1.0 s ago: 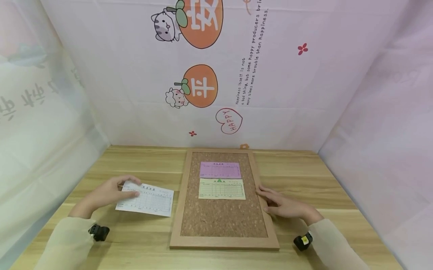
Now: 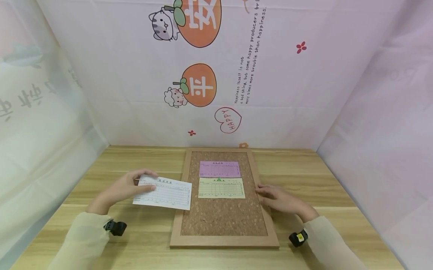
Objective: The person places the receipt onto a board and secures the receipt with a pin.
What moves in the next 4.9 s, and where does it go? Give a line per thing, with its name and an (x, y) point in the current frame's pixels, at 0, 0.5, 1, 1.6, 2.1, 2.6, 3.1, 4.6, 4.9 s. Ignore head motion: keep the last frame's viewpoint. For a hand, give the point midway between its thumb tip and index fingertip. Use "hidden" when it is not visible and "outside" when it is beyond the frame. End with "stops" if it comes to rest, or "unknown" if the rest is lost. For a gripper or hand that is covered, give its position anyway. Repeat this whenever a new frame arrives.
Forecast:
white paper receipt: (163, 193) (184, 192) (196, 193) (204, 193) (210, 193) (214, 195) (216, 203) (223, 214) (223, 214)
left hand: (160, 183) (180, 183) (192, 183) (201, 183) (203, 185) (201, 192) (201, 200) (208, 213) (207, 213)
right hand: (263, 194) (255, 189) (241, 192) (231, 192) (234, 194) (239, 198) (240, 204) (246, 213) (246, 213)

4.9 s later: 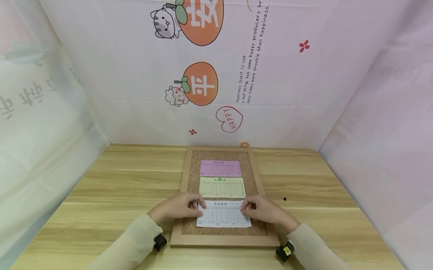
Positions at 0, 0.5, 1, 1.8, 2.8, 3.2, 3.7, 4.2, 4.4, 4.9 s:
right hand: (247, 213) (247, 211) (247, 211) (247, 210) (272, 194) (286, 191) (289, 199) stops

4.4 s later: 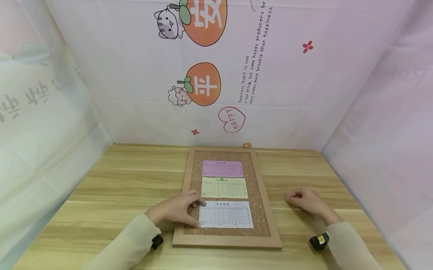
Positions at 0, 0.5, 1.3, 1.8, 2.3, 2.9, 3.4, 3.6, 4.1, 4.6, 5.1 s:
black push pin: hidden hidden (276, 196) (263, 192) (249, 195) (233, 197) (226, 199) (224, 199) stops
right hand: (292, 199) (290, 198) (281, 196) (269, 193) (254, 195) (238, 198) (230, 200) (229, 199) stops

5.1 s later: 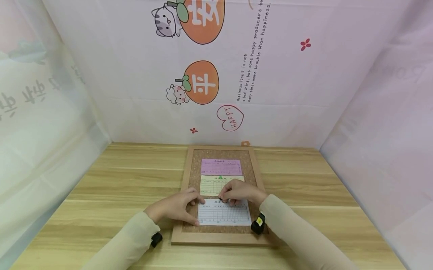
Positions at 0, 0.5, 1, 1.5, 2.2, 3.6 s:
right hand: (225, 198) (225, 199) (225, 198) (225, 199) (225, 199) (235, 195)

